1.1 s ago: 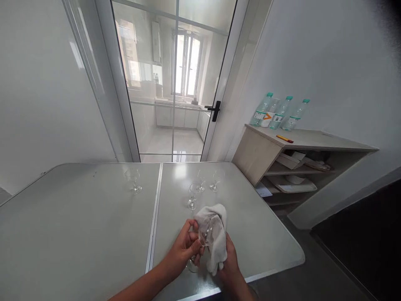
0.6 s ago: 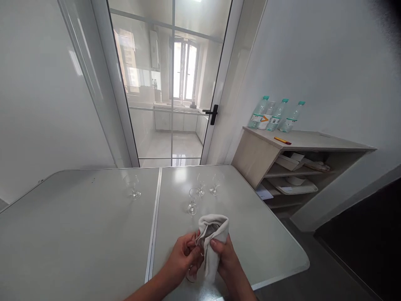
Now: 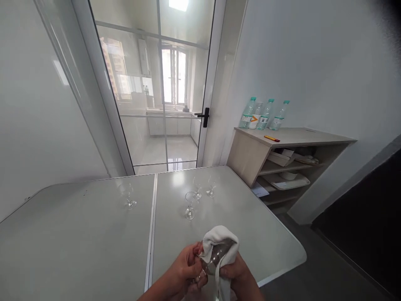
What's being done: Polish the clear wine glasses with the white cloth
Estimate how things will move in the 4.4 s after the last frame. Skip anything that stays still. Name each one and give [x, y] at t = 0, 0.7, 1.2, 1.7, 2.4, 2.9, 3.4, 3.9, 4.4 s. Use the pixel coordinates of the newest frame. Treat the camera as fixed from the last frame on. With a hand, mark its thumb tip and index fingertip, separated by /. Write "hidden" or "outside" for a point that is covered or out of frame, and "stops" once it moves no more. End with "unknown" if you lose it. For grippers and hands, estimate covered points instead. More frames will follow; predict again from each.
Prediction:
white cloth: [221, 251] [207, 246] [208, 241] [202, 248] [205, 254] [209, 249] [214, 244] [210, 245] [210, 244]
clear wine glass: [212, 261] [200, 244] [194, 235] [189, 243] [186, 247] [194, 263] [205, 276] [206, 275] [205, 273]
left hand: [206, 262]/[203, 258] [201, 255]/[186, 257] [197, 246]/[195, 232] [201, 253]/[193, 234] [197, 251]/[190, 238] [205, 271]/[195, 246] [208, 285]/[204, 255] [209, 282]/[206, 254] [209, 279]/[202, 250]
right hand: [220, 272]/[207, 252] [199, 252]/[203, 240] [204, 257]/[202, 236] [199, 259]/[194, 241] [207, 262]/[201, 257] unknown

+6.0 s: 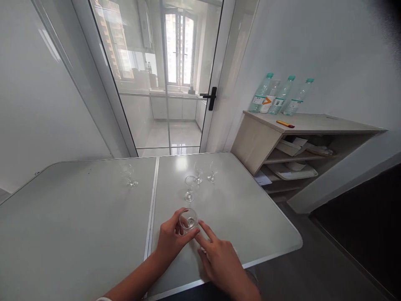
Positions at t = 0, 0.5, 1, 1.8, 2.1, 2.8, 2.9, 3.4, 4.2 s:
white cloth: [223, 253] [231, 257] [235, 227] [236, 229] [236, 229] [228, 220] [225, 219] [220, 231] [204, 231]
clear wine glass: [189, 222] [196, 215] [208, 189] [212, 189] [211, 187] [207, 190] stops
clear wine glass: [130, 176] [130, 176] [130, 176] [129, 177] [131, 181] [180, 211] [182, 211] [188, 218] [195, 238]
left hand: [196, 228]/[189, 212] [200, 230]/[193, 207] [123, 195]/[123, 188] [134, 184]/[129, 178] [134, 183]/[135, 181] [172, 218]/[173, 217] [171, 219]/[173, 219] [177, 224]/[178, 224] [184, 244]/[183, 243]
right hand: [205, 250]/[193, 237] [205, 251]/[192, 232] [211, 212]/[206, 200] [211, 210]/[207, 201] [211, 209]/[208, 202] [235, 219]/[239, 226] [232, 220]/[241, 228] [220, 216]/[218, 217] [205, 248]/[195, 235]

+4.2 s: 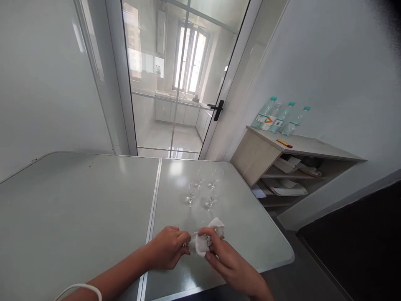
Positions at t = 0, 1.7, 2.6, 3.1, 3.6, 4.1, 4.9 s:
white cloth: [209, 237] [210, 250] [205, 240] [204, 262] [204, 266] [215, 245] [229, 218]
clear wine glass: [197, 243] [197, 247] [201, 247] [200, 254] [196, 268] [198, 252] [185, 220]
left hand: [184, 249]/[184, 248] [190, 254]/[180, 258] [189, 249]/[189, 244] [189, 252]/[186, 250] [194, 266]/[178, 269] [188, 250]/[186, 249] [186, 220]/[181, 235]
right hand: [209, 254]/[200, 240] [210, 258]/[208, 268] [198, 245]/[208, 235] [190, 250]/[199, 260] [201, 260]/[199, 258] unknown

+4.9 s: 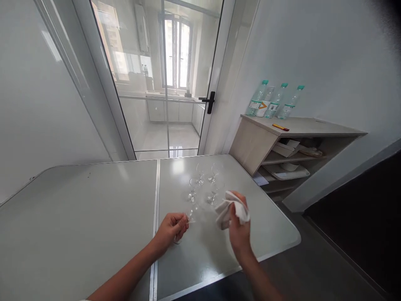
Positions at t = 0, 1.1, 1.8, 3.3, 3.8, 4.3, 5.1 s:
white cloth: [231, 210] [209, 230] [212, 250] [208, 245] [195, 228] [199, 237] [189, 226]
clear wine glass: [188, 217] [193, 219] [202, 244] [194, 249] [199, 222] [193, 220] [196, 216]
left hand: [188, 218]/[186, 232] [190, 226]/[180, 238] [197, 246]/[191, 250] unknown
right hand: [230, 206]/[227, 195] [208, 238]/[203, 211] [215, 256]/[211, 260] [228, 237]/[197, 233] [195, 218]/[201, 206] [198, 224]/[194, 208] [186, 222]/[191, 215]

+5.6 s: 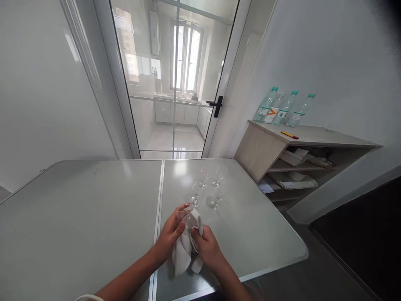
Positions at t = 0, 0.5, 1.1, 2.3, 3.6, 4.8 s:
white cloth: [186, 245] [210, 224] [197, 230] hidden [202, 231] [234, 216]
clear wine glass: [189, 221] [190, 222] [181, 215] [184, 225] [192, 235] [241, 198]
left hand: [184, 219]/[189, 206] [186, 218]/[182, 204] [181, 215]/[180, 202] [187, 240]/[180, 213] [194, 247]/[191, 220] [193, 228]/[195, 232]
right hand: [192, 227]/[191, 235] [203, 230]/[203, 213] [189, 237]/[180, 228] unknown

